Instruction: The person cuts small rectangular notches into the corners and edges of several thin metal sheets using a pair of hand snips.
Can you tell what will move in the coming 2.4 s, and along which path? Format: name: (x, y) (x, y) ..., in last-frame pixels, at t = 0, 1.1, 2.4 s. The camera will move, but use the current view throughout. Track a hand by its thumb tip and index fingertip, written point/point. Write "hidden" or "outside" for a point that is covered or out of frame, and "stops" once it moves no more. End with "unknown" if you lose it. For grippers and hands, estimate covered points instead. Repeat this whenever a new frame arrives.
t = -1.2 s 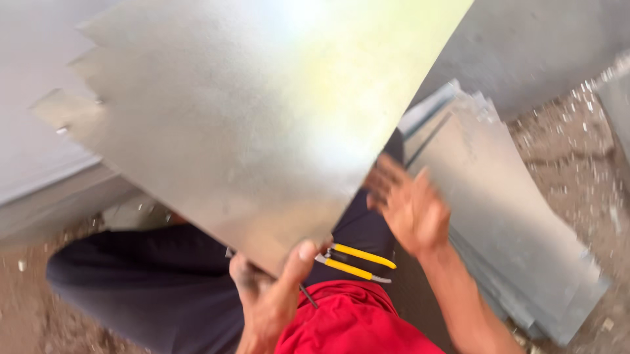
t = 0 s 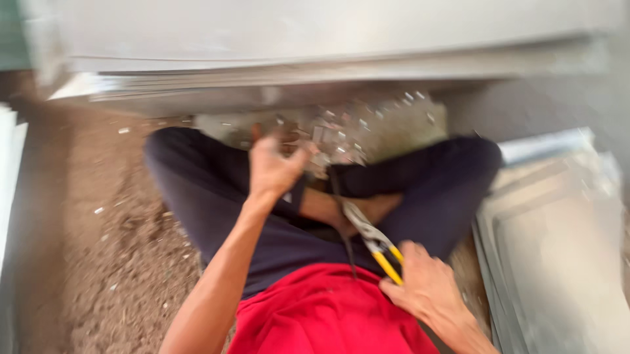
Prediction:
yellow-handled snips: (376, 243) (319, 214) (211, 181)
plain rectangular metal sheet: (325, 28) (325, 28) (323, 1)
left hand: (312, 143)/(296, 123) (137, 244)/(136, 239) (168, 175)/(172, 167)
right hand: (388, 279)/(406, 254) (345, 235)/(344, 226) (309, 194)/(289, 186)

